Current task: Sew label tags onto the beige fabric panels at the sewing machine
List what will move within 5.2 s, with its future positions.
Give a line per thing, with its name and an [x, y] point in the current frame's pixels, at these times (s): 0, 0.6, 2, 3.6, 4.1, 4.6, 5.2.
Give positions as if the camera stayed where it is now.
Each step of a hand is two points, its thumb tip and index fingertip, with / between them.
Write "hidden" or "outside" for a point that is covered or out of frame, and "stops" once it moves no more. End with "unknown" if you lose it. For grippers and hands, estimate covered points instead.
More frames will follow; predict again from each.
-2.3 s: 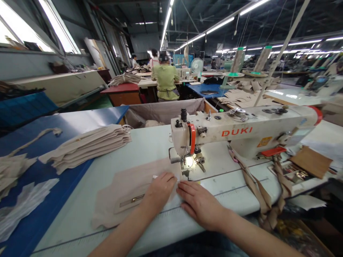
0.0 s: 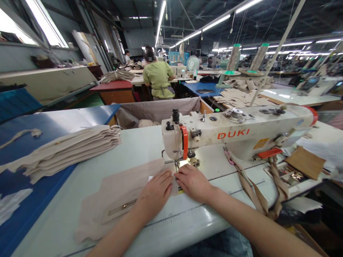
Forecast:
beige fabric panel with zipper: [126, 198] [133, 192] [135, 184] [73, 141] hidden hidden hidden
white label tag: [151, 178] [156, 174] [157, 166] hidden hidden hidden hidden
left hand: [170, 184]/[175, 176] [175, 180]/[179, 172] [176, 171]/[178, 166] [59, 154]/[65, 145] unknown
right hand: [177, 181]/[175, 179] [180, 175]/[179, 177] [180, 174]/[181, 176] unknown

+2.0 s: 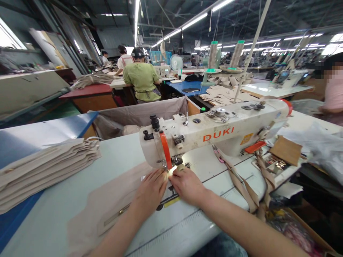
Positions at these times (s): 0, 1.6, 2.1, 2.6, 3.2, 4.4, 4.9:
beige fabric panel with zipper: [119, 205] [33, 166] hidden hidden hidden hidden hidden
beige fabric panel with zipper: hidden hidden hidden hidden outside [112, 237] [119, 230]
left hand: [165, 180]/[168, 173] [12, 186]/[20, 172] unknown

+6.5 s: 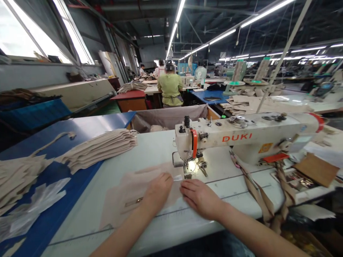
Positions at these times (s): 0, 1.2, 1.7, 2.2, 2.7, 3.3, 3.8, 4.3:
beige fabric panel with zipper: [139, 193] [142, 191] [142, 190] [142, 192] [148, 188] [150, 183] [150, 181] [148, 179]
white label tag: [176, 179] [162, 176] [162, 176] [163, 177] [167, 173] [169, 168] [169, 168] hidden
left hand: [168, 183]/[172, 184] [174, 181]/[181, 180] [175, 181]/[182, 181] [178, 184]/[183, 181] [185, 180]/[186, 174] [187, 175]/[188, 169] [187, 175]/[189, 169] [182, 175]/[185, 169]
right hand: [183, 199]/[178, 192] [184, 197]/[181, 195] [185, 197]/[181, 196] [186, 185]/[185, 183] [189, 177]/[190, 178] [190, 172]/[190, 174] [189, 172]/[190, 175] [190, 174]/[191, 177]

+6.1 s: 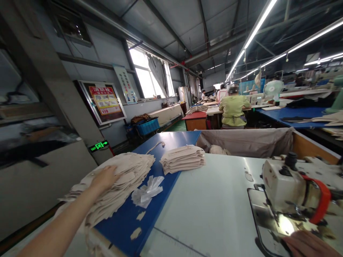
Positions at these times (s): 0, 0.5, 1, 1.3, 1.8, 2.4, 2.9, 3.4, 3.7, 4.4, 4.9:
beige fabric panel with zipper: [107, 168] [102, 169] [103, 137] [191, 231] [222, 234] [224, 233] [220, 232] [221, 234] [221, 234] [216, 226] [217, 224]
white label tag: hidden hidden hidden hidden hidden hidden [153, 189] [154, 188] [151, 189] [235, 213] [236, 214]
left hand: [122, 166]/[119, 169] [111, 170]/[112, 174] [105, 140]/[112, 137] [227, 216]/[238, 225] [248, 233]/[250, 220] [207, 207]/[213, 199] [156, 194]/[158, 197] [155, 192]/[156, 195] [151, 191]/[153, 193] [249, 230]/[256, 238] [256, 233]/[266, 242]

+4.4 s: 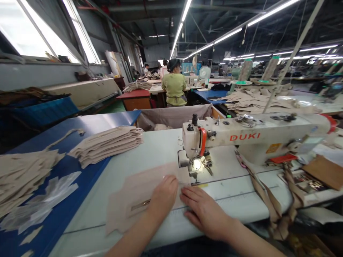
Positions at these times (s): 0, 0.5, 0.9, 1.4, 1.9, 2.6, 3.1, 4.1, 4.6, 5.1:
beige fabric panel with zipper: [146, 196] [147, 194] [148, 193] [149, 194] [148, 194] [148, 194] [147, 195] [155, 181] stops
white label tag: [165, 177] [166, 178] [169, 176] [168, 178] [168, 178] [168, 180] [168, 179] [174, 168] stops
left hand: [174, 184]/[179, 186] [179, 184]/[185, 186] [182, 180]/[187, 183] [181, 182]/[187, 182] [182, 182]/[187, 182] [184, 185]/[188, 183] [185, 185]/[190, 180] [189, 174]/[193, 168] stops
right hand: [185, 215]/[178, 199] [189, 215]/[183, 195] [189, 214]/[183, 194] [189, 213]/[184, 194] [189, 214]/[183, 194] [195, 201]/[189, 199] [192, 183]/[190, 183] [195, 170]/[195, 173] stops

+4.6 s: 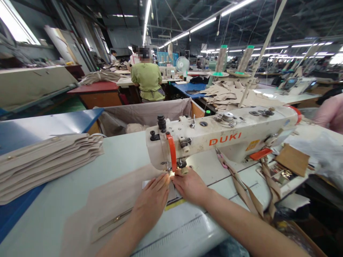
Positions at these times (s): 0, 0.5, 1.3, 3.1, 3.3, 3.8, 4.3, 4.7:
beige fabric panel with zipper: [117, 210] [117, 210] [120, 203] [22, 159] hidden hidden hidden hidden

